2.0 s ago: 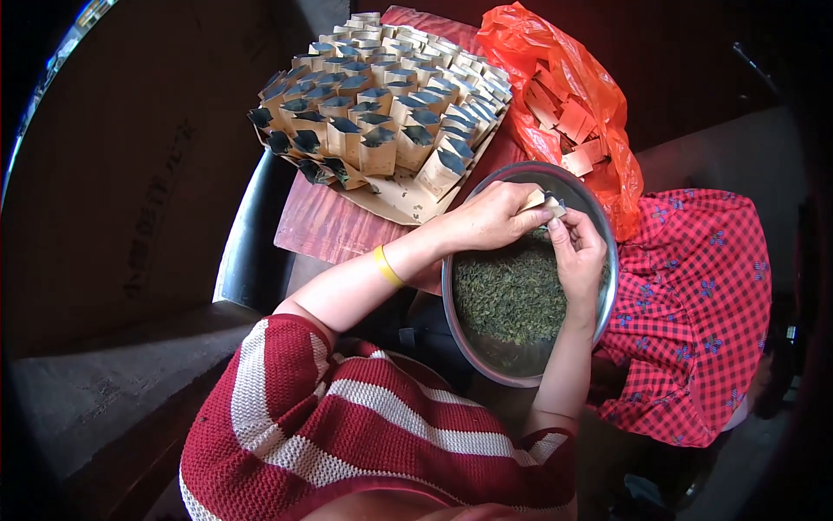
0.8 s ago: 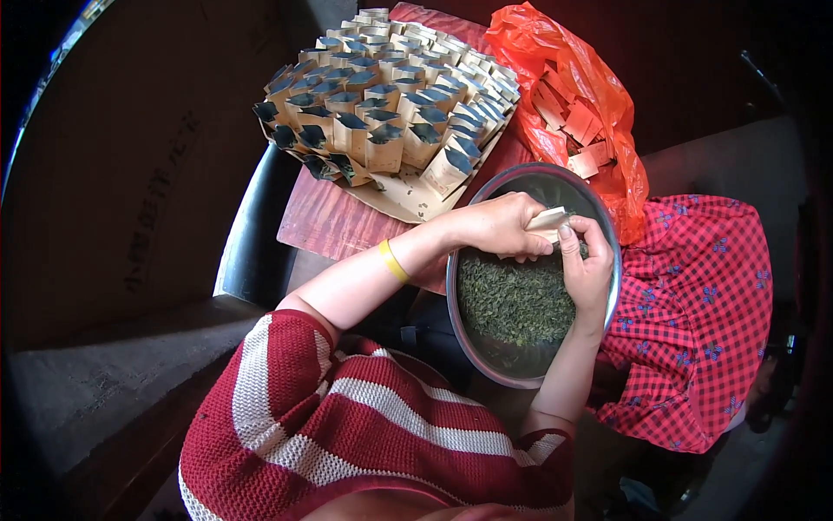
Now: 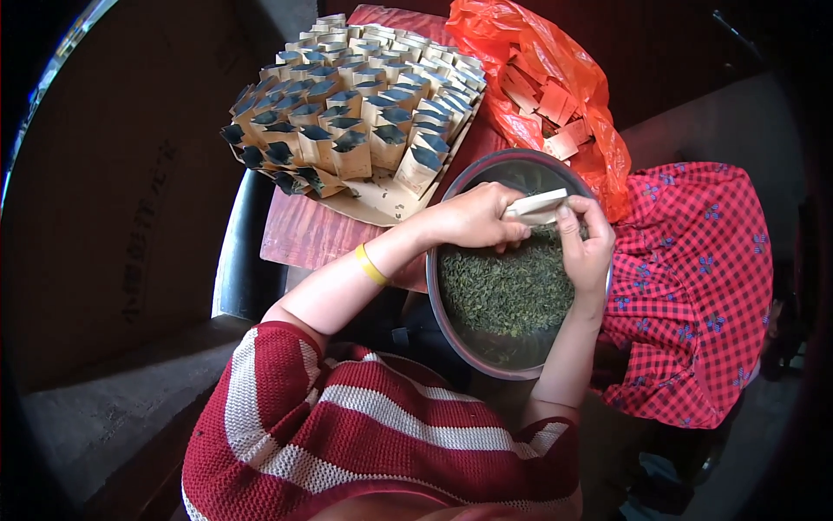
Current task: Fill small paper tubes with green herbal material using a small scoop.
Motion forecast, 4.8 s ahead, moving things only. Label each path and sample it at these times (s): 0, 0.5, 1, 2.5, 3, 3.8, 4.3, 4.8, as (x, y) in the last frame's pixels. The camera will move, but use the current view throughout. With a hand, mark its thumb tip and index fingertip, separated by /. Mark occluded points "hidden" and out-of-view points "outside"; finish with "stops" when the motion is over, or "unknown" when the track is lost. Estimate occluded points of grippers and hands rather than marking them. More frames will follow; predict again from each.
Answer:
small kraft paper pouch: (536, 206) (406, 162) (422, 166) hidden hidden hidden hidden hidden
red plastic bag: (547, 89) (547, 89) (547, 89) (575, 73) (576, 68) (573, 63) (580, 68) (584, 71)
left hand: (528, 235)/(523, 231) (532, 209)/(546, 194) (528, 224)/(531, 222) (597, 14)/(627, 25) (581, 8)/(584, 6) (560, 9)/(572, 8) (562, 17)/(568, 10) (559, 25)/(566, 19)
right hand: (568, 206)/(569, 202) (446, 154)/(448, 143) (482, 129)/(480, 118) (500, 111)/(502, 106) (496, 113)/(497, 98) (510, 98)/(506, 96) (523, 117)/(509, 104) (522, 114)/(513, 103)

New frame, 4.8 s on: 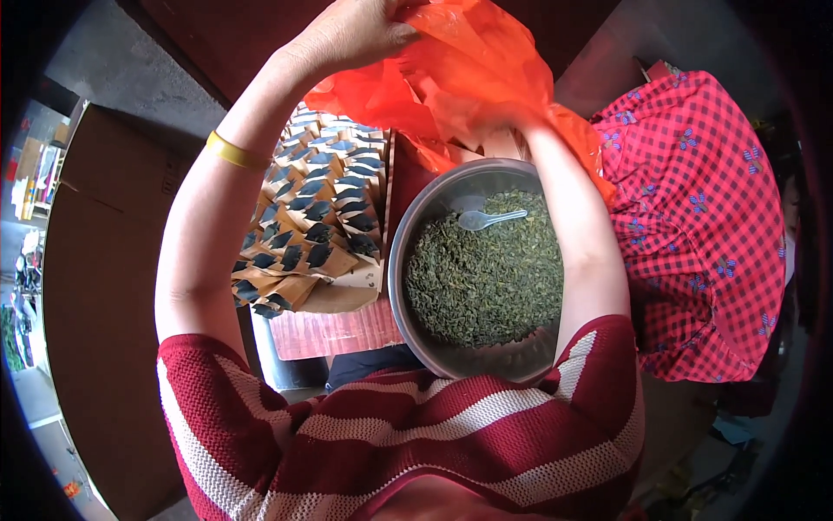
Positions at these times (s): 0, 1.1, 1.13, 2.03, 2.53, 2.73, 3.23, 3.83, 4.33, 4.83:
red plastic bag: (456, 76) (435, 63) stops
stack of flat kraft pouches: hidden (458, 339) (457, 337) (473, 337) (481, 337) (475, 338) (490, 335) (508, 338) (502, 329) (499, 327)
left hand: (410, 31)/(419, 13) (462, 392)/(473, 378) (466, 394)/(476, 379) (483, 361)/(494, 333) (449, 332)/(462, 304) (462, 326)/(469, 296) (472, 325)/(472, 300) (474, 339)/(487, 313) (472, 340)/(482, 314) (471, 343)/(475, 321)
right hand: (448, 116)/(436, 107) (483, 337)/(483, 332) (482, 336)/(482, 330) (492, 316)/(485, 287) (501, 332)/(496, 309) (496, 346)/(495, 307) (504, 127)/(516, 111) (508, 111)/(515, 113) (498, 105)/(500, 86) (453, 99)/(460, 72)

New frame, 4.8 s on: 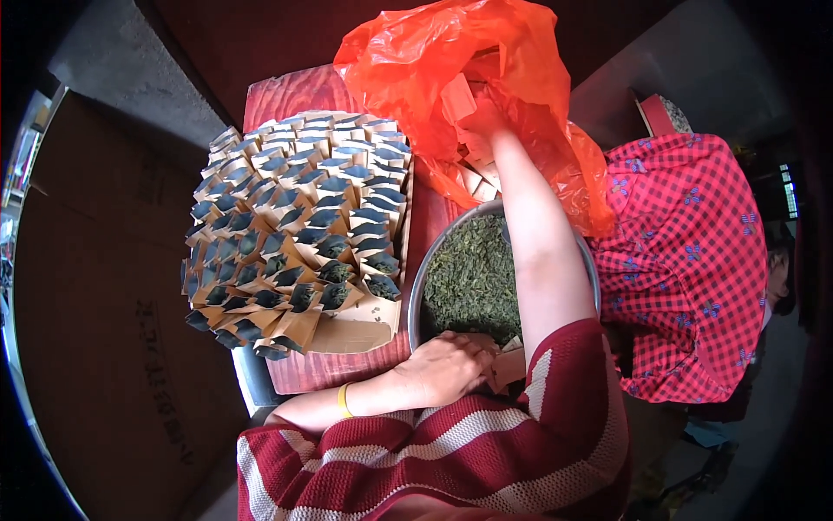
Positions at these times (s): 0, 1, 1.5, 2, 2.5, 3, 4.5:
red plastic bag: (471, 94) (471, 94) (471, 94) (471, 94) (471, 94) (490, 103) (468, 112)
stack of flat kraft pouches: (508, 365) (512, 367) (479, 353) (523, 376) (490, 362) (467, 347) (467, 347)
bunch of flat kraft pouches: hidden hidden hidden hidden (556, 262) (503, 351) (503, 351)
left hand: (482, 380)/(485, 358) (485, 383)/(492, 358) (475, 379)/(480, 353) (480, 394)/(502, 358) (458, 356)/(467, 327) (464, 128)/(457, 126) (432, 122)/(428, 118)
right hand: (464, 120)/(474, 93) (468, 130)/(471, 112) (420, 95)/(431, 94) (503, 116)/(496, 101) (554, 256)/(552, 243) (513, 200)/(509, 181) (483, 115)/(485, 106)

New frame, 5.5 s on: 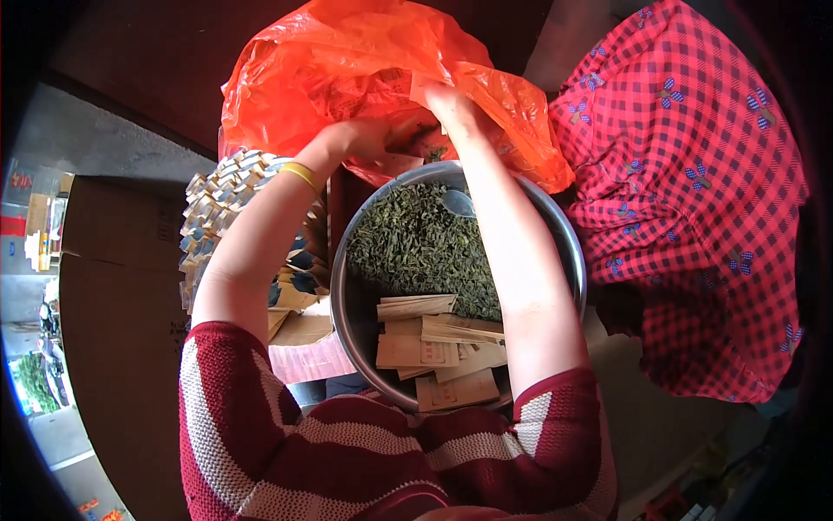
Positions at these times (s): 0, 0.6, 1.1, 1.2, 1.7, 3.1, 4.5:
red plastic bag: (384, 85) (387, 86) (375, 79) (374, 81) (384, 121) stops
small bunch of flat kraft pouches: (427, 91) (442, 65) (440, 97) (441, 90) (498, 311) (493, 347) (493, 347)
thin bunch of flat kraft pouches: (391, 162) (356, 96) (346, 95) (346, 97) (414, 303) (466, 348) (445, 359)
left hand: (390, 158)/(381, 147) (357, 102)/(359, 105) (346, 75)/(360, 76) (352, 83)/(365, 84) (432, 297)/(442, 278) (453, 327)/(443, 319) (403, 297)/(379, 242)
right hand: (424, 84)/(430, 86) (443, 59)/(456, 45) (436, 71)/(430, 74) (432, 81)/(424, 83) (477, 307)/(469, 296) (428, 235)/(413, 217) (451, 215)/(452, 210)

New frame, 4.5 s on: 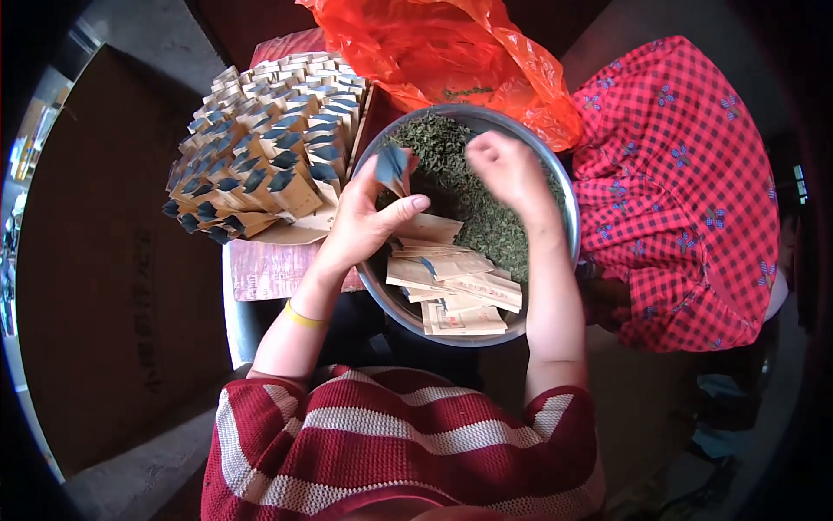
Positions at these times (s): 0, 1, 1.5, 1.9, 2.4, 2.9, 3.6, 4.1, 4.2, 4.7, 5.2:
clear plastic scoop: hidden (483, 120) (446, 124) (467, 133) (478, 150) (474, 146) (461, 179) (498, 167) (503, 177) (472, 174) (472, 174)
small bunch of flat kraft pouches: (484, 287) (484, 287) (484, 287) (484, 287) (484, 287) (484, 287) (484, 287) (484, 287) (484, 287) (461, 300) (448, 250)
small kraft paper pouch: (394, 171) (447, 222) (450, 222) (450, 221) (441, 202) (435, 196) (440, 199) (436, 189) (435, 186) (435, 177) (448, 174)
left hand: (425, 200)/(409, 152) (453, 263)/(442, 234) (455, 262)/(445, 225) (454, 260)/(443, 228) (447, 232)/(427, 198) (451, 230)/(426, 194) (449, 234)/(427, 199) (446, 225)/(423, 189) (450, 220)/(427, 179) (448, 210)/(427, 178) (460, 202)/(445, 184)
right hand: (471, 156)/(471, 155) (502, 126)/(502, 119) (474, 134)/(463, 123) (504, 138)/(492, 125) (492, 142)/(486, 138) (486, 129)/(481, 139) (476, 162)/(471, 165) (522, 126)/(521, 133) (510, 132)/(518, 142) (474, 328)/(461, 257) (463, 269)/(460, 224)

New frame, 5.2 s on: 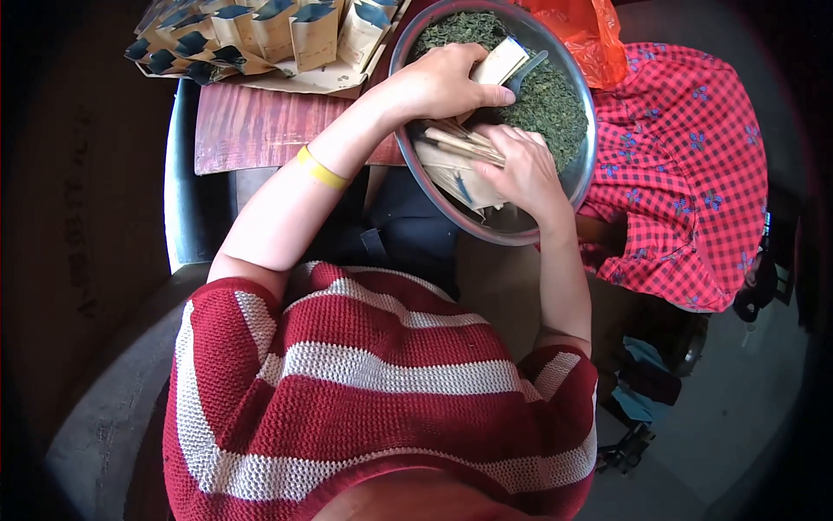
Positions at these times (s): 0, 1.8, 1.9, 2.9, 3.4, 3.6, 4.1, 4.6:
clear plastic scoop: (525, 74) (543, 57) (544, 57) (538, 63) (538, 63) (541, 64) (549, 62) (515, 65)
small bunch of flat kraft pouches: (466, 146) (511, 181) stops
small kraft paper pouch: (498, 65) (482, 85) stops
left hand: (510, 96)/(486, 76) (480, 116)/(466, 70) (479, 117)/(465, 71) (481, 116)/(462, 72) (485, 118)/(464, 71) (484, 117)/(465, 69) stops
right hand: (479, 169)/(486, 121) (571, 39)/(555, 47) (573, 39)/(555, 47) (569, 45)/(551, 54) (563, 53)/(559, 59) (571, 53)/(563, 58) (592, 49)/(572, 55) (531, 47)/(531, 56)

